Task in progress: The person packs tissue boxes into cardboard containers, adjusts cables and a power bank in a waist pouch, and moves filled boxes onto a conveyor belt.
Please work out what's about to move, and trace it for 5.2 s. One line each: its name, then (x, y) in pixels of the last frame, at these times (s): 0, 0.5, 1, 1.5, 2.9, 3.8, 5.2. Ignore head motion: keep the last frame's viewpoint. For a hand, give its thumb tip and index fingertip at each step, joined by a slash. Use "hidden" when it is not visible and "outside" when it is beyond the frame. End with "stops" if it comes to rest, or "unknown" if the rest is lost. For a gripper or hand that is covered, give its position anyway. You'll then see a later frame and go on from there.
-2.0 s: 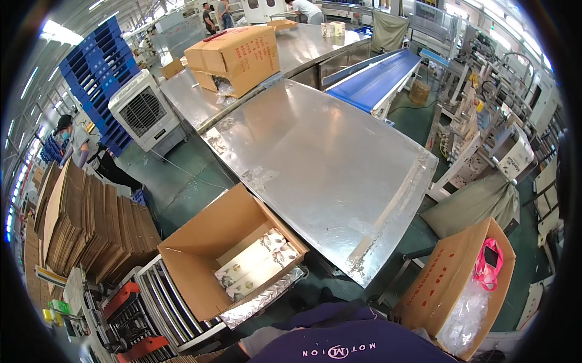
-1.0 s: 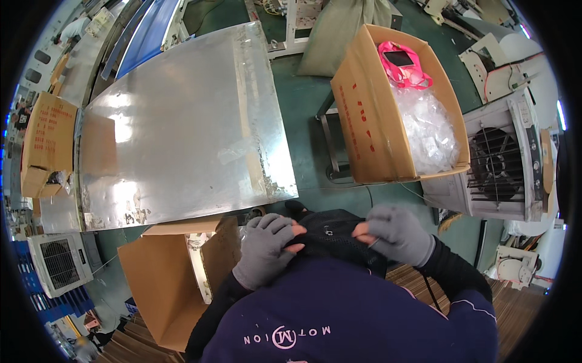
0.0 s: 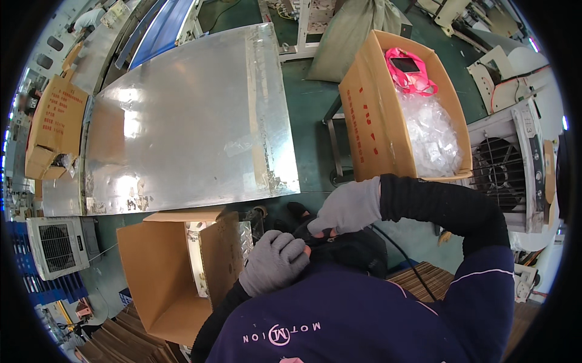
black electronic box with cables: hidden hidden hidden hidden (366, 243) (359, 261) (330, 251)
left hand: (304, 254)/(303, 255) (302, 255)/(302, 254) (303, 256)/(302, 257) (311, 243)/(309, 229) (316, 261)/(314, 221) (311, 265)/(337, 221) (312, 294)/(319, 285)
right hand: (335, 235)/(323, 234) (335, 241)/(324, 243) (356, 240)/(356, 235) (393, 288)/(396, 284) (373, 259)/(378, 223) (371, 262)/(376, 238) (368, 244)/(341, 240)

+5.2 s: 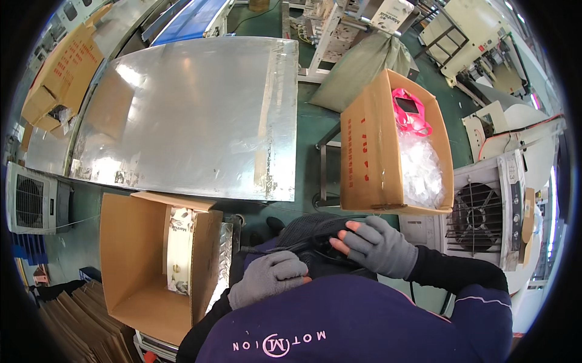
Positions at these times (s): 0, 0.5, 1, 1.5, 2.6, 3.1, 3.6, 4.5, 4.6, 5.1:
black electronic box with cables: (329, 247) (359, 230) (305, 163) (260, 116) (260, 165) stops
left hand: (302, 291)/(314, 280) (288, 280)/(294, 274) (268, 285)/(272, 275) (271, 249)/(260, 225) (242, 244)/(237, 233) (230, 218)/(227, 215) (224, 207)/(221, 208) (225, 212)/(224, 214) (226, 212)/(225, 212) (231, 209)/(229, 210)
right hand: (358, 251)/(335, 243) (372, 248)/(353, 210) (316, 187)/(306, 140) (278, 139)/(249, 94) (273, 179)/(260, 151) (271, 205)/(252, 215) (240, 201)/(229, 192) (248, 205)/(236, 194) (250, 202)/(238, 194) (274, 194)/(260, 192)

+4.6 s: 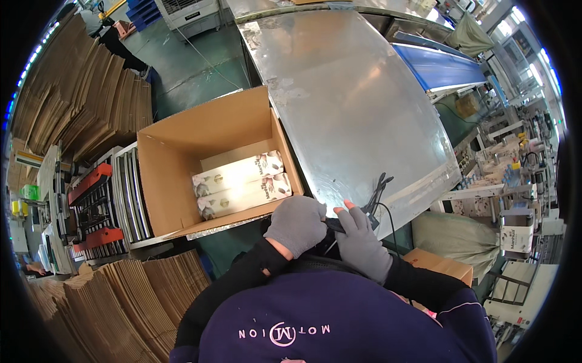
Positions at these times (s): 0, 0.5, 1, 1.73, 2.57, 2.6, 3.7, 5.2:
black electronic box with cables: (370, 221) (370, 221) (370, 221) (370, 221) (370, 221) (370, 221) (370, 221) (359, 228)
left hand: (318, 222)/(316, 221) (323, 225)/(320, 223) (321, 221)/(319, 218) (321, 228)/(320, 225) (322, 237)/(321, 234) (322, 237)/(321, 234) (348, 268)/(348, 248) (312, 242)/(314, 233)
right hand: (335, 236)/(335, 222) (354, 256)/(352, 245) (348, 264)/(336, 246) (362, 278)/(349, 252) (348, 262)/(347, 248) (349, 258)/(348, 250) (372, 271)/(380, 270) (365, 227)/(356, 214)

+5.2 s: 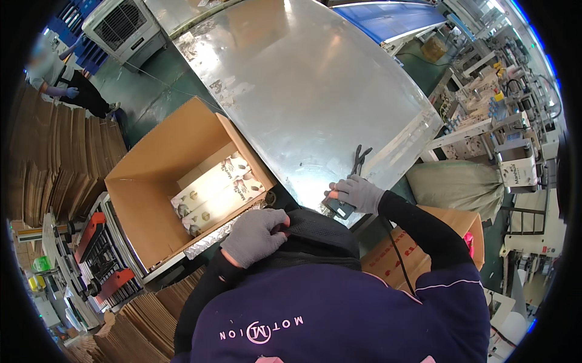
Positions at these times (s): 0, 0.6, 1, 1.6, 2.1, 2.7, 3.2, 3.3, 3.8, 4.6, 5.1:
black electronic box with cables: (340, 204) (370, 183) (436, 196) (316, 250) (312, 250) hidden hidden hidden hidden hidden hidden
left hand: (285, 237)/(285, 227) (296, 228)/(294, 223) (270, 235)/(273, 230) (307, 219)/(311, 215) (303, 227)/(303, 225) (308, 242)/(314, 224) (327, 261)/(324, 224) (328, 258)/(321, 222) (322, 265)/(310, 233) (327, 248)/(307, 215) (321, 254)/(326, 224)
right hand: (347, 201)/(332, 191) (375, 200)/(375, 166) (450, 205)/(433, 179) (321, 266)/(320, 235) (310, 260)/(320, 236) (347, 254)/(345, 234) (327, 223)/(302, 205) (303, 217)/(289, 211) (305, 223)/(297, 220) (338, 255)/(345, 237) (345, 260)/(347, 249)

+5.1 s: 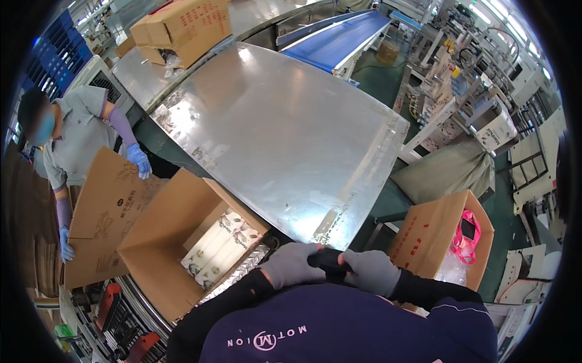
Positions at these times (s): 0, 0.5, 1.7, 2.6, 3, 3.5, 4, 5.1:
left hand: (321, 275)/(321, 249) (323, 262)/(321, 254) (276, 278)/(278, 267) (267, 262)/(265, 259) (264, 268)/(262, 265) (275, 265)/(273, 263) (270, 264)/(269, 263) (281, 278)/(279, 268)
right hand: (346, 276)/(345, 266) (345, 266)/(331, 250) (319, 282)/(293, 260) (292, 275)/(281, 269) (287, 274)/(277, 263) (293, 273)/(299, 258) (293, 276)/(287, 267) (325, 266)/(311, 256)

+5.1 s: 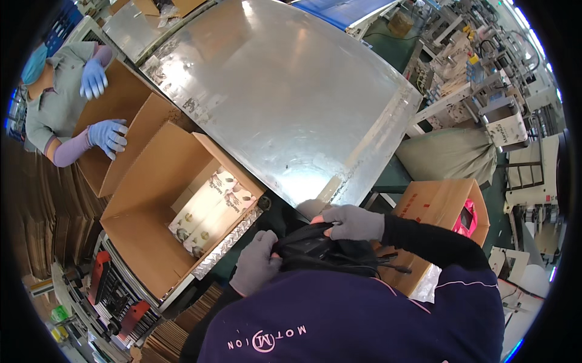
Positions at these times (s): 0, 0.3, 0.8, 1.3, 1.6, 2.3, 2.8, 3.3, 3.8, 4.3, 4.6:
left hand: (278, 252)/(276, 241) (278, 245)/(276, 237) (280, 252)/(281, 246) (278, 255)/(277, 251) (271, 255)/(270, 246) (246, 252)/(251, 242) (251, 244)/(255, 236) (265, 245)/(264, 243) (285, 249)/(283, 240) (287, 252)/(283, 243) (287, 255)/(287, 250)
right hand: (328, 241)/(313, 229) (318, 256)/(288, 243) (300, 269)/(282, 227) (297, 271)/(292, 237) (347, 270)/(335, 239) (306, 245)/(312, 245) (309, 239)/(305, 236) (312, 244)/(305, 237) (301, 267)/(289, 234) (297, 254)/(296, 242) (289, 261)/(289, 254)

